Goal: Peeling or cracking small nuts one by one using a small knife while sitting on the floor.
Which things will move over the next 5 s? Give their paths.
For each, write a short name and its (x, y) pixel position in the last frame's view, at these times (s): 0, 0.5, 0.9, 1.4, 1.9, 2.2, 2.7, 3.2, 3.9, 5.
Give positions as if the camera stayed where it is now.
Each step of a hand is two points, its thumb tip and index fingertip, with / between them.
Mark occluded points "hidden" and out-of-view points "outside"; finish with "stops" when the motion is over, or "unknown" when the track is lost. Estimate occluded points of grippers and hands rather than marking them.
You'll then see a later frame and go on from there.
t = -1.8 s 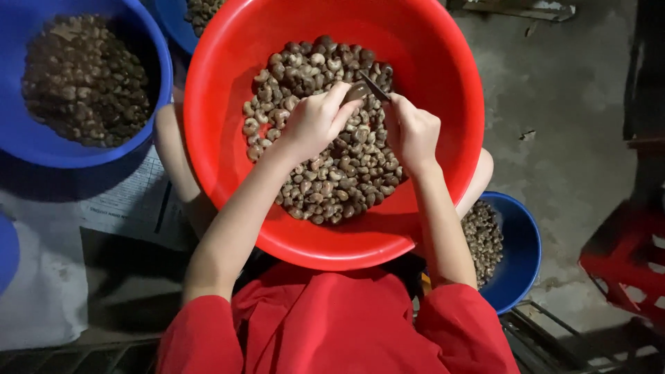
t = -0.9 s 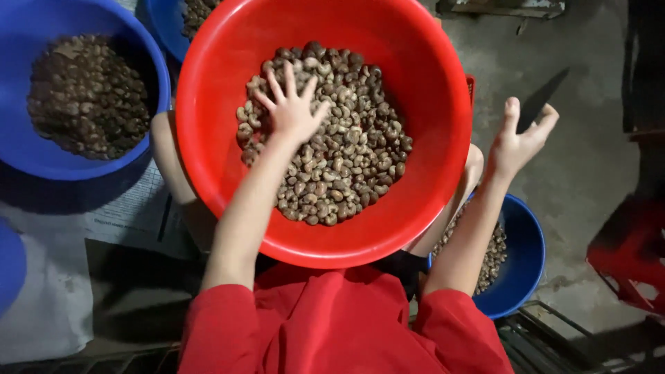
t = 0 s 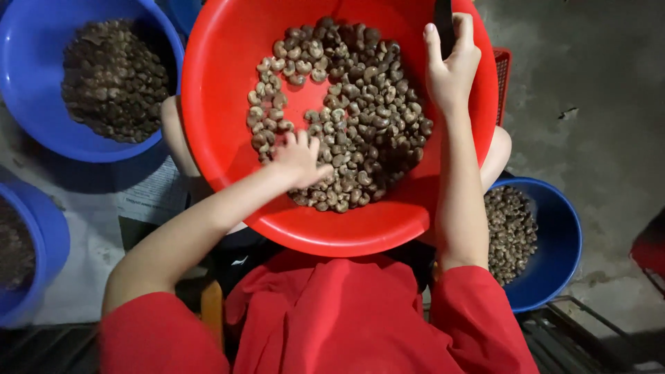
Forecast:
small dark-bladed knife: (444, 25) (436, 33) (421, 32) (369, 47) (369, 45) (376, 44) (368, 66) (388, 49) (371, 66) (374, 64)
brown cashew nut: hidden hidden (352, 102) (343, 70) (348, 66) (350, 65) (337, 51) (354, 72) (347, 68) (349, 66)
left hand: (331, 167)/(313, 141) (373, 140)/(367, 143) (338, 73)/(357, 71) (337, 76)/(343, 59) (349, 80)/(351, 52) (351, 75)/(349, 53) (338, 63)/(331, 40) (350, 82)/(351, 63) (349, 77)/(340, 72) (350, 76)/(345, 78)
right hand: (431, 28)/(439, 22) (423, 31)/(432, 16) (410, 37)/(415, 38) (356, 65)/(364, 61) (364, 63)/(363, 61) (366, 61)/(368, 57) (380, 78)/(380, 70) (381, 68)/(382, 62) (372, 75)/(370, 73) (374, 75)/(374, 82)

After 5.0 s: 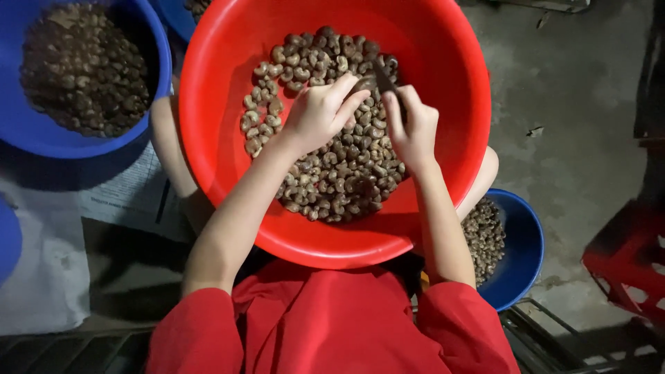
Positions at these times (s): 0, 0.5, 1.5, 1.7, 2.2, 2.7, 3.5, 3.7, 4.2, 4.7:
small dark-bladed knife: (387, 82) (404, 81) (405, 80) (411, 76) (548, 109) (518, 68) (410, 57) (402, 54) (389, 74) (390, 76)
brown cashew nut: (365, 84) (380, 102) (375, 84) (381, 102) (512, 111) hidden hidden hidden hidden hidden
brown cashew nut: hidden hidden hidden hidden hidden hidden hidden (349, 139) (363, 80) (359, 77)
left hand: (365, 94)/(358, 95) (378, 112)/(380, 120) (375, 99)/(386, 93) (378, 117)/(371, 117) (339, 113)/(348, 107) (324, 128)/(348, 114) (313, 164)/(310, 159) (339, 142)/(340, 141) (360, 94)/(361, 77) (355, 87)/(353, 75)
right hand: (387, 94)/(385, 99) (387, 99)/(392, 90) (411, 95)/(411, 85) (413, 89)/(409, 84) (530, 99)/(534, 104) (494, 58)/(507, 53) (399, 67)/(409, 68) (396, 70)/(396, 71) (375, 93)/(380, 79) (396, 81)/(389, 80)

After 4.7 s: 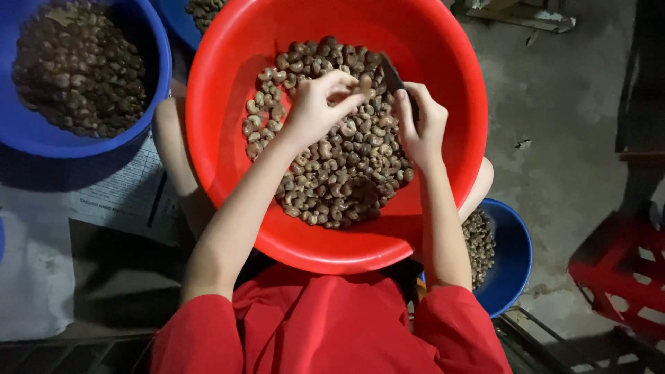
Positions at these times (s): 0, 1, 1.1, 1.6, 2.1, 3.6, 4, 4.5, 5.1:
small dark-bladed knife: (395, 84) (393, 84) (382, 90) (401, 73) (398, 85) (397, 81) (391, 79) (388, 91) (393, 85)
brown cashew nut: (365, 84) (352, 77) (353, 73) (383, 91) (379, 94) (374, 95) (361, 76) (371, 95) (376, 91)
left hand: (361, 94)/(359, 82) (352, 82)/(348, 75) (357, 82)/(357, 78) (372, 96)/(376, 87) (377, 103)/(381, 95) (380, 101)/(384, 94) (361, 80)/(361, 99) (374, 106)/(363, 126) (378, 103)/(357, 119)
right hand: (401, 90)/(394, 88) (399, 91)/(405, 86) (394, 98)/(396, 92) (391, 94)/(396, 81) (384, 97)/(391, 89) (386, 99)/(388, 96) (395, 92)/(387, 92) (392, 99)/(385, 98) (398, 93)/(391, 96)

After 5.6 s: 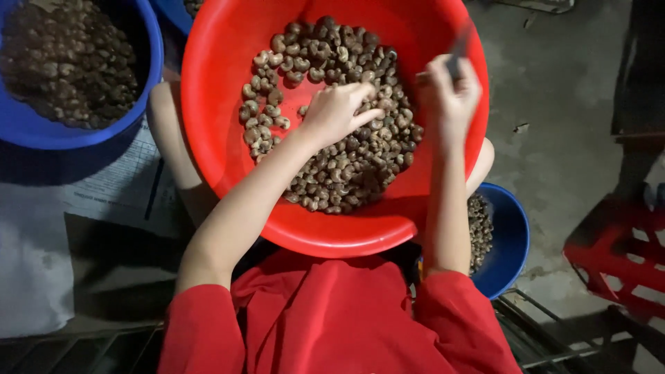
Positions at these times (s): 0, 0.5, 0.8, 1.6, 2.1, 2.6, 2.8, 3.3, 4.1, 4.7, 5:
small dark-bladed knife: (457, 56) (512, 65) (418, 50) (383, 79) (383, 77) (405, 63) (404, 63) (402, 69) (399, 67) (410, 73) (399, 78)
brown cashew nut: hidden hidden (363, 73) (353, 63) (355, 60) (373, 84) (383, 82) (370, 65) (383, 76) (384, 91) (372, 67)
left hand: (377, 106)/(369, 95) (341, 111)/(343, 114) (358, 87)/(360, 74) (356, 72)/(354, 57) (356, 66)/(354, 53) (372, 93)/(373, 82) (383, 94)/(384, 74) (368, 76)/(370, 75) (382, 86)/(383, 73) (384, 100)/(377, 103) (367, 74)/(365, 87)
right hand: (434, 66)/(435, 65) (493, 62)/(502, 62) (418, 61)/(416, 62) (389, 88)/(392, 83) (389, 88)/(392, 84) (395, 78)/(396, 72) (393, 81)/(392, 80) (408, 83)/(397, 86) (401, 78)/(399, 84) (392, 87)/(397, 79) (406, 85)/(401, 84)

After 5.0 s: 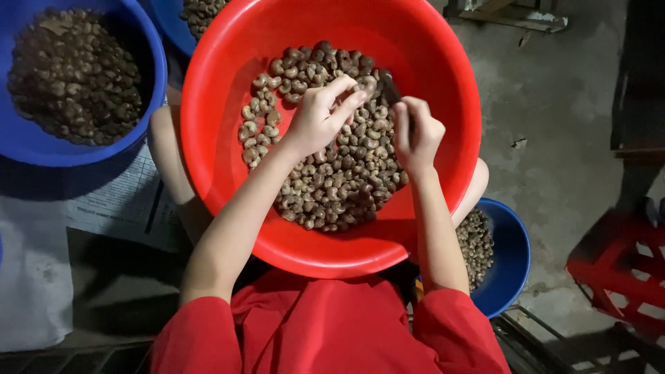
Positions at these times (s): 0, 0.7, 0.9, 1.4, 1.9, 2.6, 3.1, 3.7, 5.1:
small dark-bladed knife: (393, 96) (384, 88) (400, 84) (383, 100) (385, 95) (565, 110) (476, 102) (376, 93) (404, 92)
brown cashew nut: (366, 86) (374, 111) (379, 103) (367, 100) (370, 102) (523, 119) hidden hidden hidden
brown cashew nut: hidden hidden hidden hidden hidden hidden hidden (354, 77) (384, 106)
left hand: (361, 93)/(359, 105) (373, 117)/(371, 109) (380, 115)/(380, 97) (369, 109)/(369, 110) (369, 115)/(365, 118) (385, 121)/(385, 117) (390, 122)/(395, 107) (358, 84)/(354, 69) (376, 113)/(380, 105)
right hand: (399, 102)/(394, 101) (387, 105)/(383, 99) (391, 100)/(391, 97) (389, 106)/(386, 101) (392, 102)/(391, 103) (536, 109)/(546, 112) (497, 76)/(489, 80) (383, 108)/(385, 101) (384, 105)/(389, 100)

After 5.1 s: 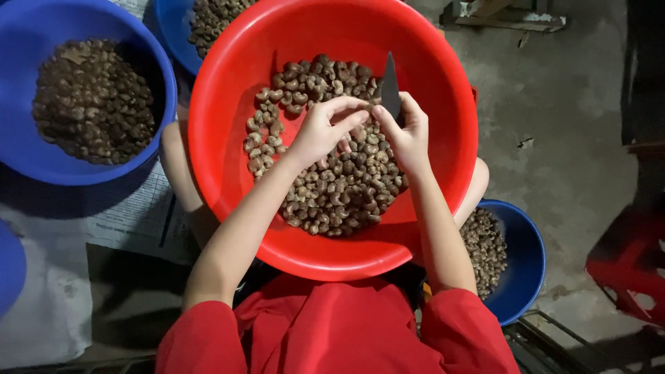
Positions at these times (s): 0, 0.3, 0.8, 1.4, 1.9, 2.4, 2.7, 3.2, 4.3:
small dark-bladed knife: (391, 93) (385, 98) (370, 99) (387, 91) (379, 100) (405, 90) (392, 96) (382, 93) (535, 121)
brown cashew nut: (372, 108) (369, 112) (349, 89) (365, 105) (357, 93) (368, 107) (376, 120) (351, 90) hidden
left hand: (364, 115)/(368, 108) (368, 122)/(368, 110) (350, 95)/(349, 82) (366, 114)/(363, 98) (353, 108)/(351, 108) (363, 117)/(361, 133) (367, 123)/(370, 146) (352, 100)/(353, 109) (317, 102)/(313, 96)
right hand: (372, 108)/(377, 103) (368, 110)/(379, 103) (375, 109)/(376, 105) (377, 107)/(380, 97) (382, 108)/(380, 102) (406, 106)/(400, 99) (379, 116)/(379, 106) (387, 104)/(381, 105) (512, 115)/(524, 118)

